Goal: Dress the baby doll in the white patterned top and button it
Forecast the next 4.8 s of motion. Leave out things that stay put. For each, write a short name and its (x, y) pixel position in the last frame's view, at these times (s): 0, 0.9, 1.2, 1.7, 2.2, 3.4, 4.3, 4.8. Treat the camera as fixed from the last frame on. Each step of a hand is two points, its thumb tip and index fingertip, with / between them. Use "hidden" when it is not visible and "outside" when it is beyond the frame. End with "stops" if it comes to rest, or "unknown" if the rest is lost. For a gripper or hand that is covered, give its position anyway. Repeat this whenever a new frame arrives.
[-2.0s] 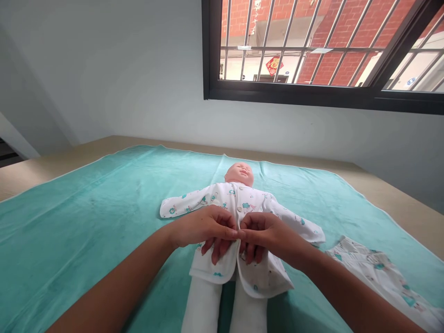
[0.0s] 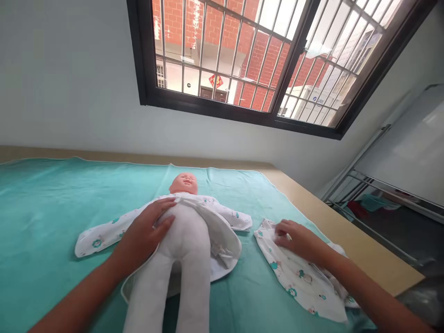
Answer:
white patterned baby top: (184, 227) (185, 225) (183, 227) (183, 232) (183, 229) (69, 236) stops
white patterned baby pants: (305, 275) (288, 253) (288, 253) (288, 253) (293, 274) hidden hidden hidden
left hand: (171, 214)/(177, 201) (183, 197)/(190, 198) (182, 196)/(190, 194) (147, 199)/(156, 200) (198, 225)/(207, 224) (74, 121)/(96, 142) (180, 191)/(182, 191) (193, 182)/(202, 179)
right hand: (275, 238)/(277, 237) (206, 207)/(207, 204) (192, 196)/(192, 202) (220, 204)/(220, 205) (272, 247)/(283, 252) unknown

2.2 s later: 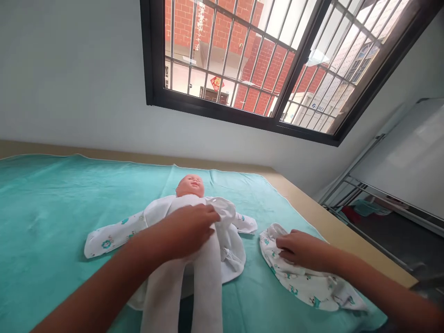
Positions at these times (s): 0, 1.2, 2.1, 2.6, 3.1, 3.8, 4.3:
white patterned baby top: (191, 231) (94, 236) stops
white patterned baby pants: (309, 277) (144, 273) hidden hidden hidden (211, 241) (201, 234)
left hand: (211, 228)/(219, 227) (124, 128)/(141, 148) (216, 197)/(212, 195) (226, 188)/(227, 185) (209, 171)/(213, 179) (218, 179)/(226, 179) (210, 173)/(219, 175)

